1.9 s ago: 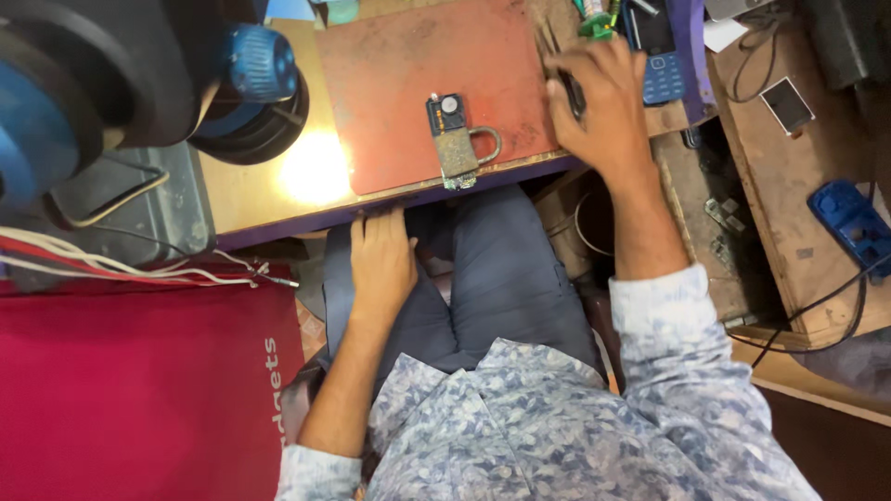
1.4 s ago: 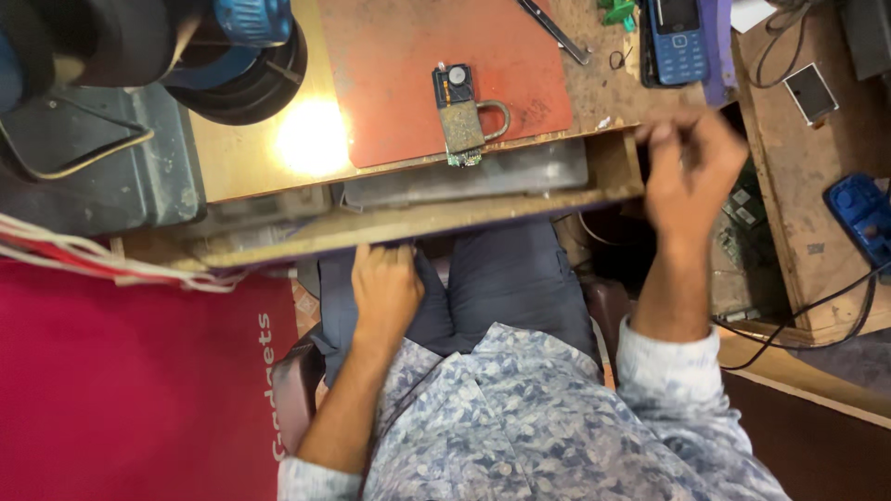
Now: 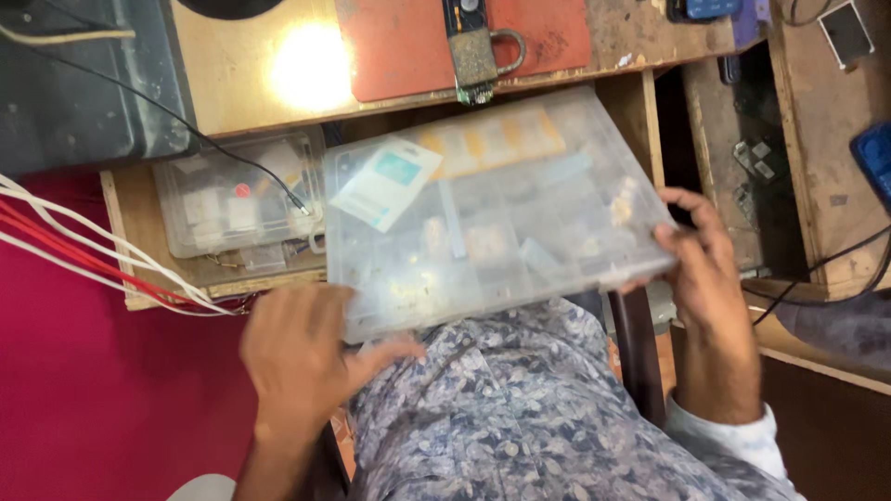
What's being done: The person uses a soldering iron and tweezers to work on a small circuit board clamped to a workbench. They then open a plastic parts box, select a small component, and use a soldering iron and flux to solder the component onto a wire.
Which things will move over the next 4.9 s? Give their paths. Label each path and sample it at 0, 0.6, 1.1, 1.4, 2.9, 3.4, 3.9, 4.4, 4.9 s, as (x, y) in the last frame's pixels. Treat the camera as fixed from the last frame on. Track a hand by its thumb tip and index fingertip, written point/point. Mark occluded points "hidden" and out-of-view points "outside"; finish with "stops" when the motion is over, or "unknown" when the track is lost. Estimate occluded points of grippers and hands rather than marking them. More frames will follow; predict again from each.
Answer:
clear plastic compartment parts box: (494, 216) (489, 258) (485, 284) (452, 295) (449, 262) stops
left hand: (413, 342)/(344, 295) (424, 390)/(408, 366) (421, 468)/(391, 431) (265, 373)/(209, 334) (258, 250)/(165, 256) (251, 282)/(156, 285) (368, 287)/(318, 264) (355, 285)/(321, 272) (385, 295)/(334, 253)
right hand: (661, 228)/(661, 193) (591, 342)/(604, 300) (727, 250)/(684, 222) (623, 261)/(605, 241) unknown

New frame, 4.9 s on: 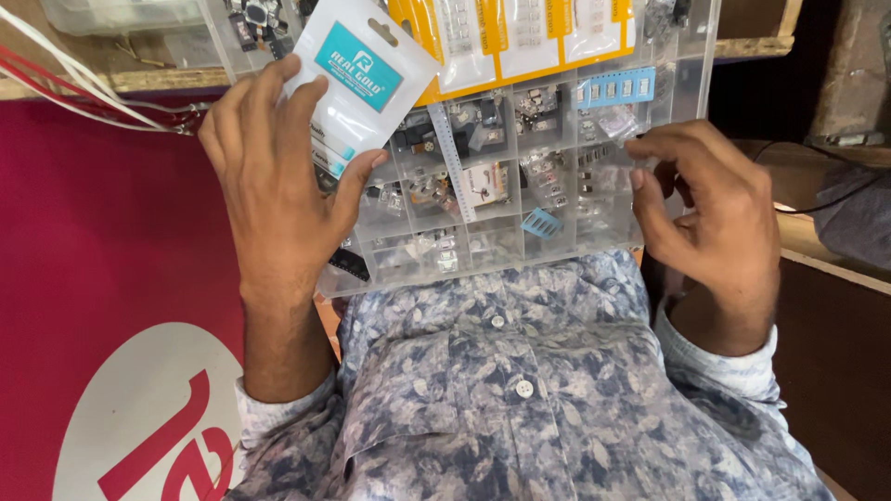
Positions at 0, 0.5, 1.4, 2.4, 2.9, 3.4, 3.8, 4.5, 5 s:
left hand: (382, 161)/(314, 92) (376, 159)/(310, 83) (374, 155)/(302, 85) (493, 112)/outside (336, 96)/(323, 68) (331, 185)/(318, 184) (351, 218)/(330, 187) (487, 238)/(464, 210) (505, 236)/(494, 199)
right hand: (648, 170)/(643, 146) (688, 153)/(701, 127) (626, 157)/(656, 134) (627, 20)/outside (691, 115)/(680, 99) (717, 195)/(708, 180) (604, 195)/(605, 181) (685, 227)/(689, 207) (671, 230)/(669, 208)

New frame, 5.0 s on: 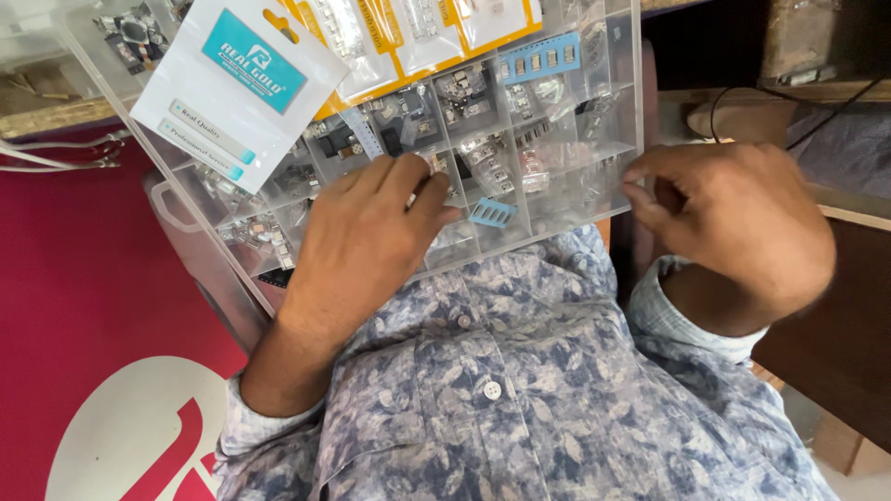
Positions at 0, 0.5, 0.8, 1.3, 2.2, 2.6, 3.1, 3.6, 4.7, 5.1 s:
clear plastic compartment parts box: (383, 125) (383, 125) (383, 125) (383, 125) (383, 125) (383, 125) (383, 125) (383, 125) (383, 125) (427, 114)
small clear component bag: hidden hidden (571, 153) (548, 167) (535, 195) (498, 180) (480, 158) (513, 166) hidden hidden
left hand: (459, 226)/(441, 189) (482, 219)/(488, 192) (482, 212)/(490, 186) (491, 222)/(475, 189) (514, 229)/(531, 179) (485, 205)/(498, 175) (465, 177)/(483, 154) (491, 191)/(493, 160) outside/(97, 134) (330, 301)/(222, 233)
right hand: (629, 197)/(626, 175) (631, 219)/(657, 209) (586, 180)/(614, 162) (528, 208)/(549, 207) (550, 195)/(551, 193) (507, 180)/(514, 175) (499, 180)/(497, 164) (572, 76)/(482, 80) unknown

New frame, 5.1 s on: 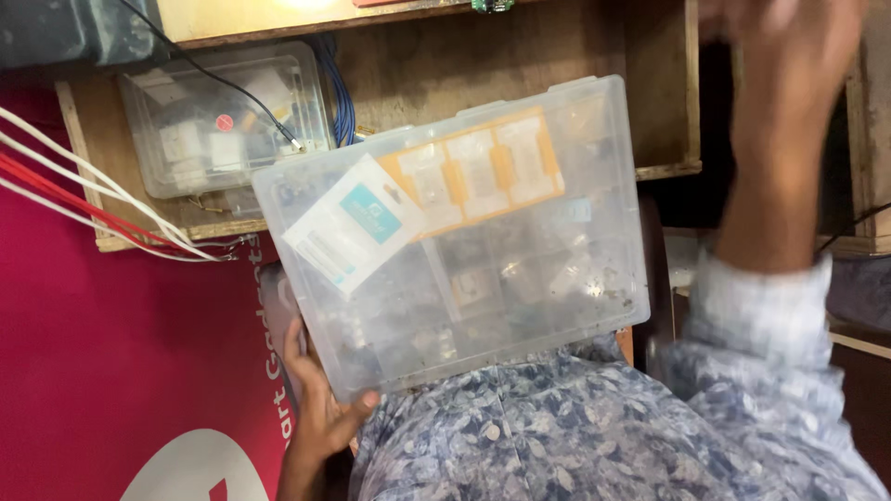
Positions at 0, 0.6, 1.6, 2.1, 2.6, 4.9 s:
clear plastic compartment parts box: (457, 237) (486, 152) (494, 96) (520, 69) stops
left hand: (368, 382)/(293, 318) (373, 264)/(349, 234) (413, 156)/(376, 126) (444, 39)/(407, 45) outside outside
right hand: (743, 14)/outside (673, 189)/(652, 170) (590, 141)/(640, 70) unknown

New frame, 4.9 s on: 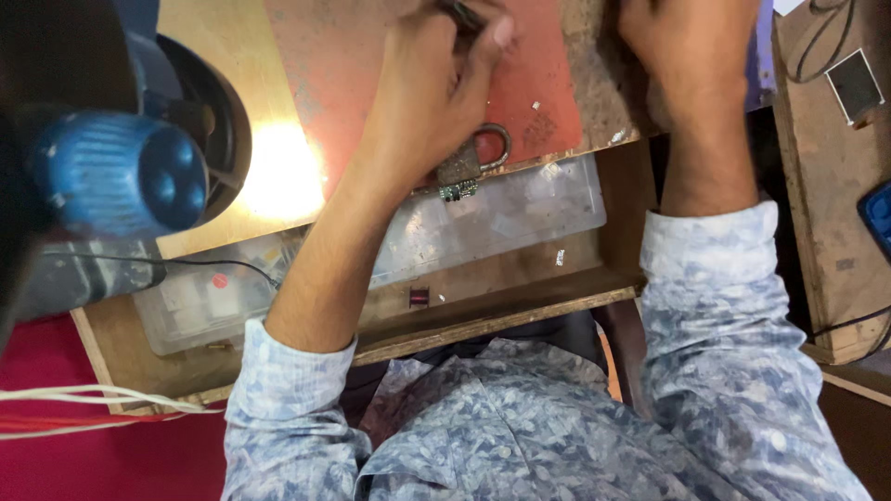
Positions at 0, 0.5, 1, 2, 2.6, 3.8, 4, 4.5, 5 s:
black metal tweezers: (464, 17) (506, 57) (500, 60) (502, 83) (500, 84) (496, 97) (489, 95) stops
flux syringe with green plunger: hidden hidden hidden (659, 38) (652, 41) (597, 10) stops
left hand: (510, 26)/(500, 28) (533, 90)/(518, 66) (520, 90)/(513, 68) (536, 98)/(529, 87) (535, 99)/(528, 86) (533, 108)/(522, 101) (528, 105)/(518, 96) (527, 112)/(514, 104) (523, 113)/(509, 108)

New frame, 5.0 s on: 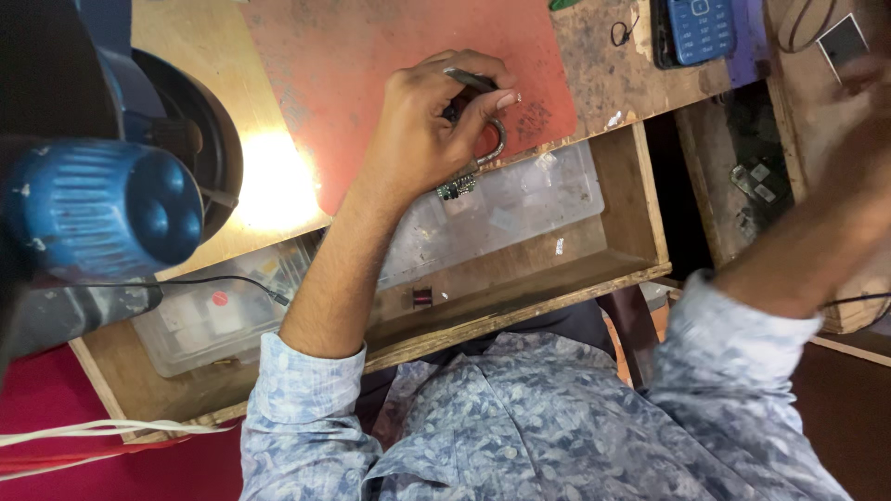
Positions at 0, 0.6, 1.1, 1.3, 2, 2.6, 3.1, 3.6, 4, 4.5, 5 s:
gray corded soldering iron: hidden (812, 167) (794, 181) (794, 184) (625, 153) stops
right hand: (832, 49)/(809, 42) (807, 119)/(803, 121) (789, 119)/(792, 125) (784, 131)/(788, 131) (565, 119)/(569, 103) (565, 117)/(568, 105) (567, 118)/(570, 108) (568, 119)/(569, 108) (567, 117)/(571, 106) (569, 117)/(574, 111) (569, 116)/(569, 105)

